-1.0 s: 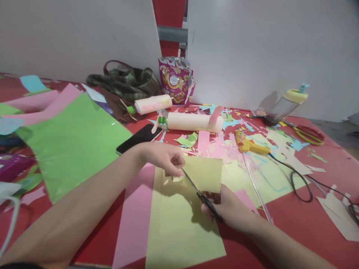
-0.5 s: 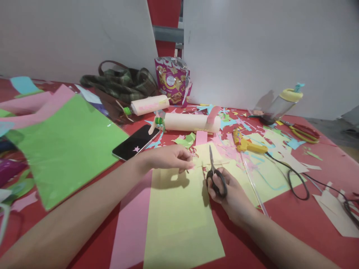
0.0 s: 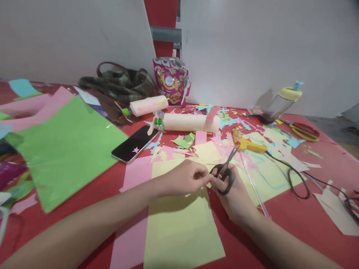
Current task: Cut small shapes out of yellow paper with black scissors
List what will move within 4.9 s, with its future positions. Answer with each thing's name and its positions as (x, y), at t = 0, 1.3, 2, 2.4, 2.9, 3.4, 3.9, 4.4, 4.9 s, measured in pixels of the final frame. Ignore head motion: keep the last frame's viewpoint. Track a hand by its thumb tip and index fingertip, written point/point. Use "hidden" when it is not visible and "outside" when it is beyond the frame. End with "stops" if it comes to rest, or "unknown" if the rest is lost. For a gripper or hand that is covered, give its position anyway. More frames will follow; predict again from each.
left hand: (212, 178)/(199, 187) (208, 182)/(197, 191) (208, 179)/(203, 188) (210, 175)/(200, 186) (210, 174)/(201, 186) (207, 173)/(201, 183) (209, 174)/(204, 184) (205, 169)/(199, 181) (209, 173)/(204, 184)

